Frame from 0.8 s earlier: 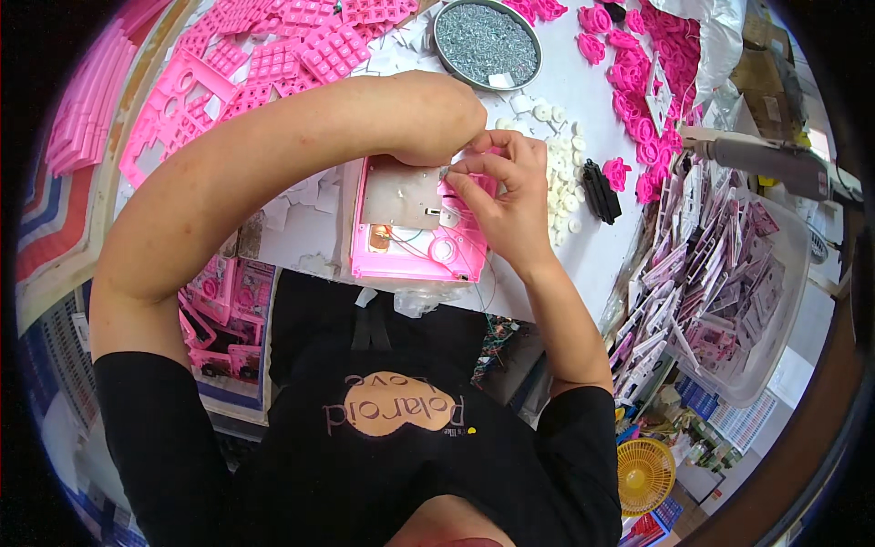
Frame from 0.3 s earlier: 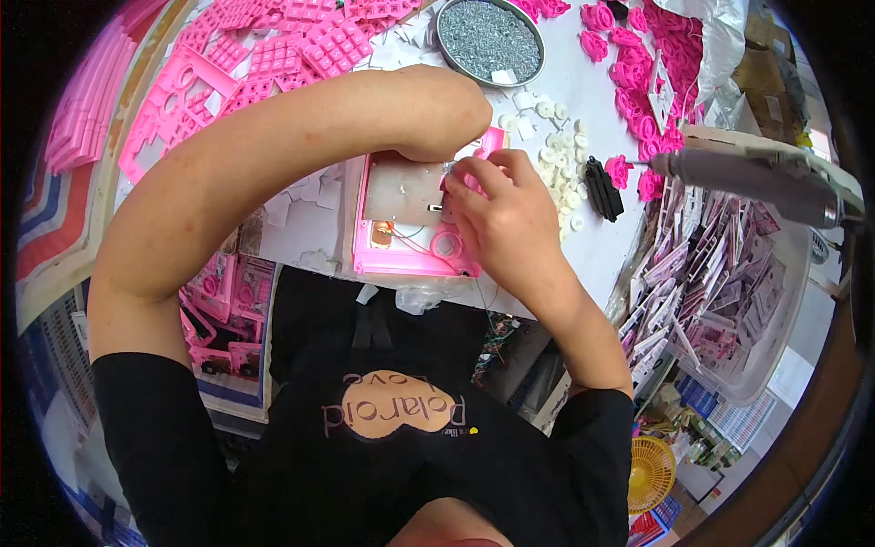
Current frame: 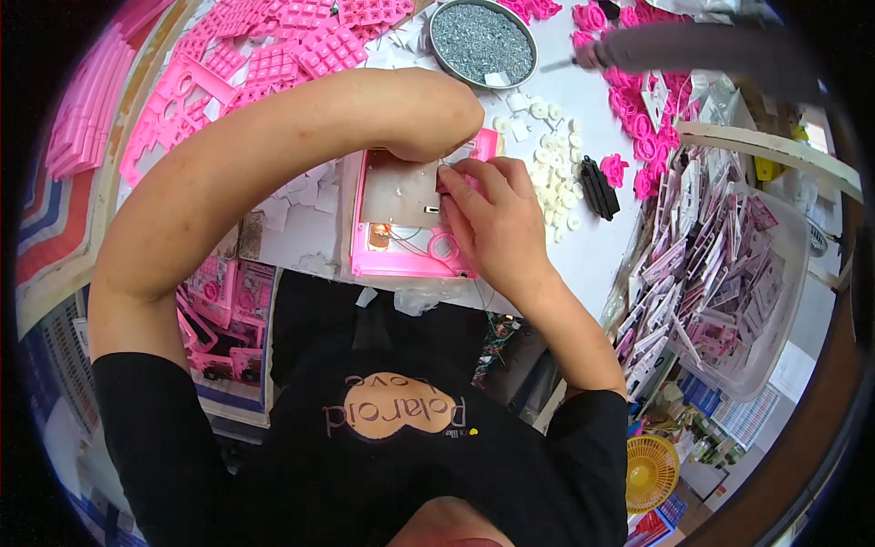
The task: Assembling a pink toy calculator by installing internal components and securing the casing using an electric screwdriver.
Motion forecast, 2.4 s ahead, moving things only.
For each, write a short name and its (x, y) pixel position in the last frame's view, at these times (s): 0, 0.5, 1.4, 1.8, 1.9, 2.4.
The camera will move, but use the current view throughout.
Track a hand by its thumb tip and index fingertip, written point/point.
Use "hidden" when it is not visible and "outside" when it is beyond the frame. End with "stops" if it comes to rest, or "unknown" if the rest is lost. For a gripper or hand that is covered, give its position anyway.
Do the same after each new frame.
left hand: (427, 146)/(423, 139) (456, 112)/(457, 96) (408, 146)/(410, 135) (408, 156)/(414, 142) (408, 158)/(413, 146) (382, 158)/(387, 148)
right hand: (453, 201)/(445, 168) (446, 212)/(445, 177) (442, 163)/(436, 136) (446, 195)/(436, 141) (445, 192)/(433, 137) (475, 63)/(477, 37)

